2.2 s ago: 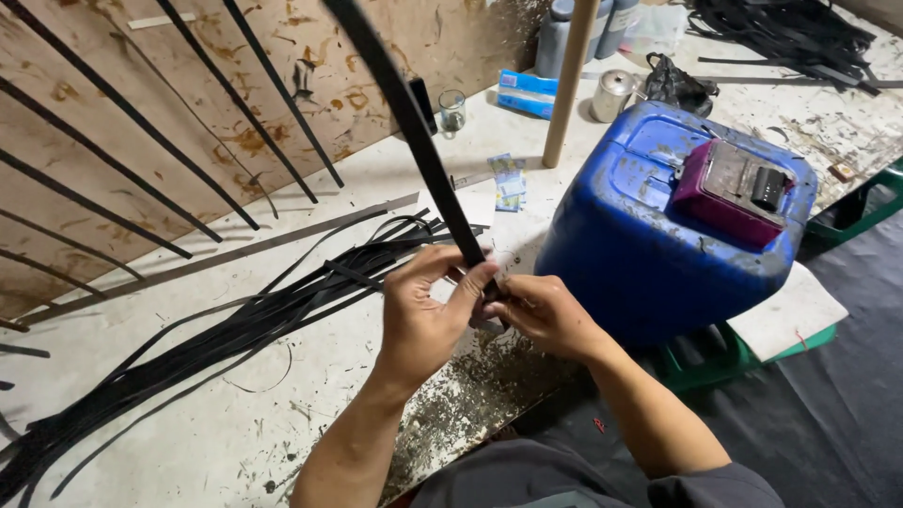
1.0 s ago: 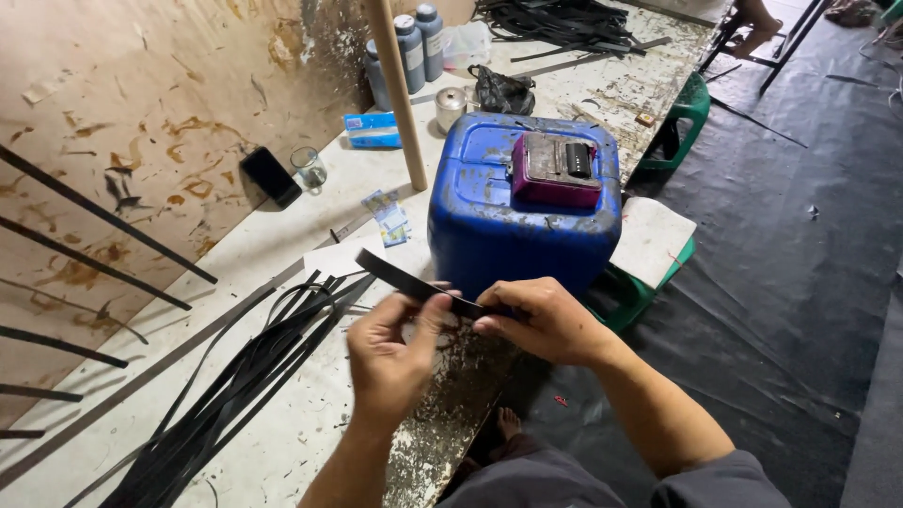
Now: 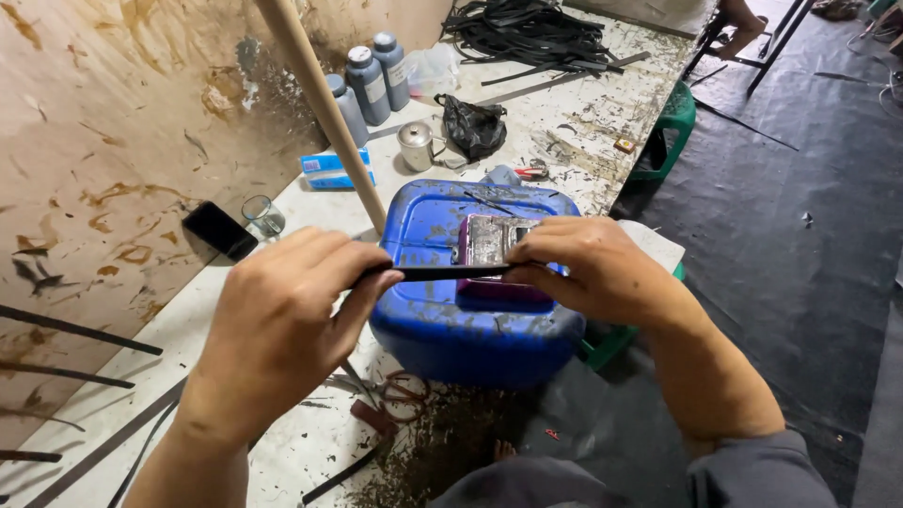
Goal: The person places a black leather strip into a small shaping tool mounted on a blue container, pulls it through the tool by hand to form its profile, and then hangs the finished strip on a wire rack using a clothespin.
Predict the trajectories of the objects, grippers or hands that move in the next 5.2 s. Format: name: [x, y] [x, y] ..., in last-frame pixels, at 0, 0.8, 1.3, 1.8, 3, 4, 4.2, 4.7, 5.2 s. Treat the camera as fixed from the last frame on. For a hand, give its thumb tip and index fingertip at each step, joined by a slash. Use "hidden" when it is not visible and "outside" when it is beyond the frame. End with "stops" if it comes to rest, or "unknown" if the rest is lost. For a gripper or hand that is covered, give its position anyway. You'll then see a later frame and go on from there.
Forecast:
long black leather strip: [430, 272] [501, 207] [386, 185] [396, 191] [470, 243] [398, 235] stops
left hand: [397, 275]/[384, 270] [460, 178]/[467, 185] [506, 209]/[506, 224] [516, 207]/[519, 224] [449, 243]/[443, 241] [508, 246]/[505, 241] [516, 245]/[514, 242] stops
right hand: [510, 275]/[512, 270] [518, 229]/[519, 221] [532, 232]/[536, 238] [541, 237]/[550, 245] [518, 242]/[523, 242] [577, 248]/[586, 248] [556, 242]/[561, 243] [553, 243]/[562, 242] [544, 243]/[548, 242]

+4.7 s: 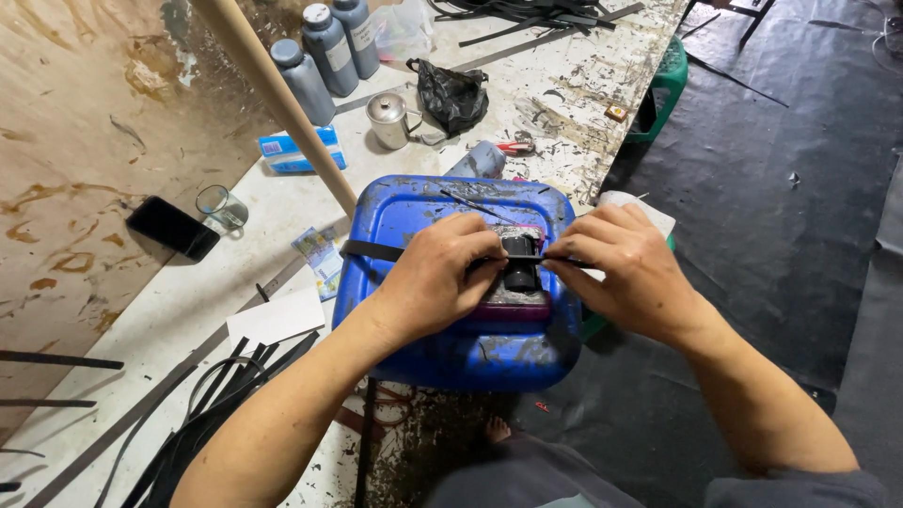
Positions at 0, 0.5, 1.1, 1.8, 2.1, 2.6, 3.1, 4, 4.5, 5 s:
long black leather strip: [370, 250] [372, 250] [370, 255] [371, 259] [520, 256] [529, 257] [534, 256] [533, 255] [528, 257] [524, 253]
right hand: [546, 258]/[556, 257] [536, 258]/[541, 258] [530, 256]/[537, 259] [568, 260]/[576, 263] [563, 260]/[570, 259] [577, 261]/[586, 263] [571, 262]/[578, 263] [563, 256]/[573, 259] [546, 259]/[551, 256] [531, 255]/[542, 259]

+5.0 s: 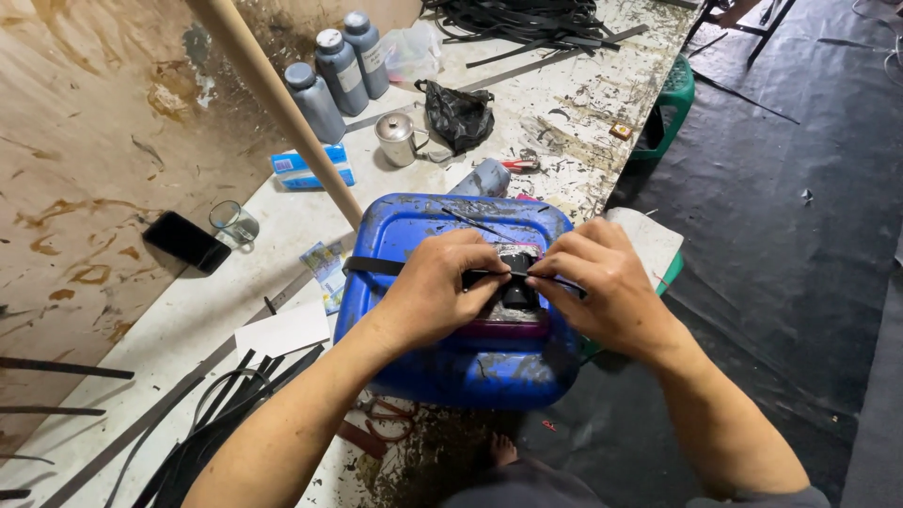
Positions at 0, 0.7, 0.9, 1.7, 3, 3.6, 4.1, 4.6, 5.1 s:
long black leather strip: [522, 274] [541, 278] [519, 273] [533, 276] [537, 276] [527, 276] [532, 275] [542, 279] [568, 280]
left hand: [499, 279]/[503, 278] [498, 280]/[502, 279] [500, 280]/[504, 280] [502, 280]/[504, 279] [499, 280]/[506, 278] [502, 280]/[507, 280] [503, 280]/[503, 279] [513, 281]/[520, 281] [536, 268]/[541, 280]
right hand: [529, 275]/[540, 280] [571, 283]/[587, 291] [525, 275]/[534, 280] [549, 280]/[558, 283] [554, 280]/[563, 283] [538, 277]/[549, 285] [550, 276]/[560, 279] [562, 275]/[573, 282] [594, 277]/[603, 281]

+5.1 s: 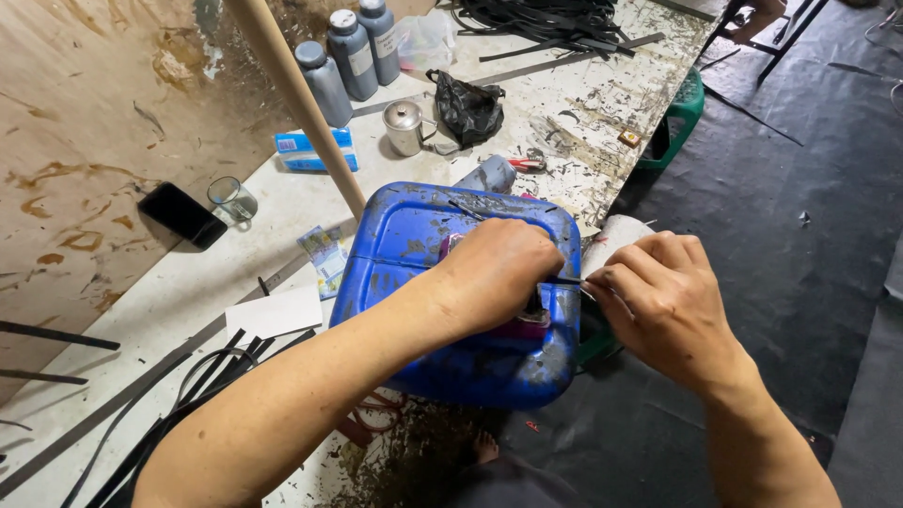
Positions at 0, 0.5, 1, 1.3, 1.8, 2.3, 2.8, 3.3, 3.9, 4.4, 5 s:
long black leather strip: [567, 281] [579, 274] [576, 272] [575, 275] [618, 300] [581, 380] [537, 493] outside outside outside outside
left hand: [537, 267]/[541, 279] [530, 275]/[542, 277] [550, 267]/[544, 273] [549, 271]/[551, 271] [600, 330]/[590, 318] [601, 400]/[586, 428] outside outside outside outside outside
right hand: [594, 280]/[602, 285] [600, 265]/[630, 284] [593, 263]/[619, 291] [591, 267]/[615, 299] [642, 326]/[657, 345] [605, 417]/[614, 412] outside outside outside outside outside

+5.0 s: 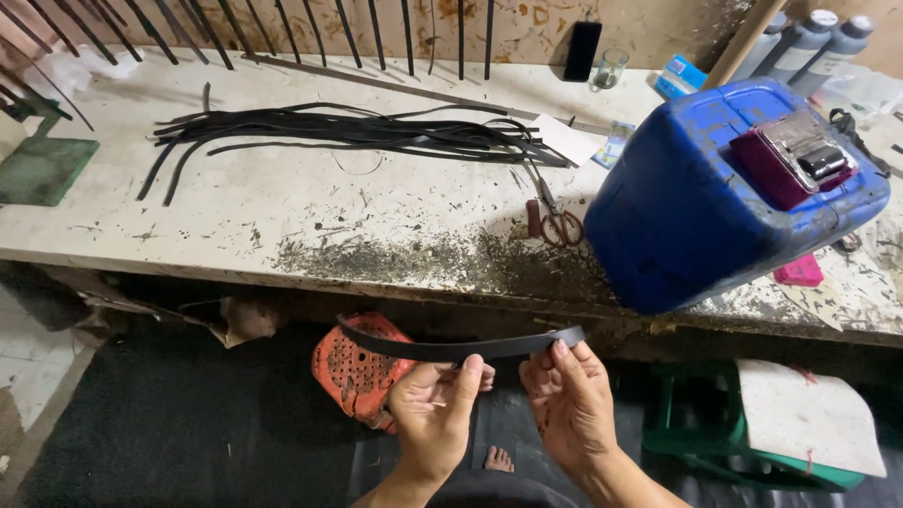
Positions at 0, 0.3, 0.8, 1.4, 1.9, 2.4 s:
long black leather strip: [459, 350] [455, 363] [442, 376] [434, 389] [424, 394] [430, 402]
left hand: [477, 363]/[485, 374] [469, 372]/[481, 383] [470, 390]/[483, 400] [454, 402]/[470, 413] [427, 407]/[444, 413] [422, 416]/[439, 425]
right hand: [556, 345]/[556, 354] [538, 352]/[535, 356] [509, 370]/[501, 358] [494, 381]/[485, 368] [519, 373]/[514, 386] [512, 383]/[509, 399]

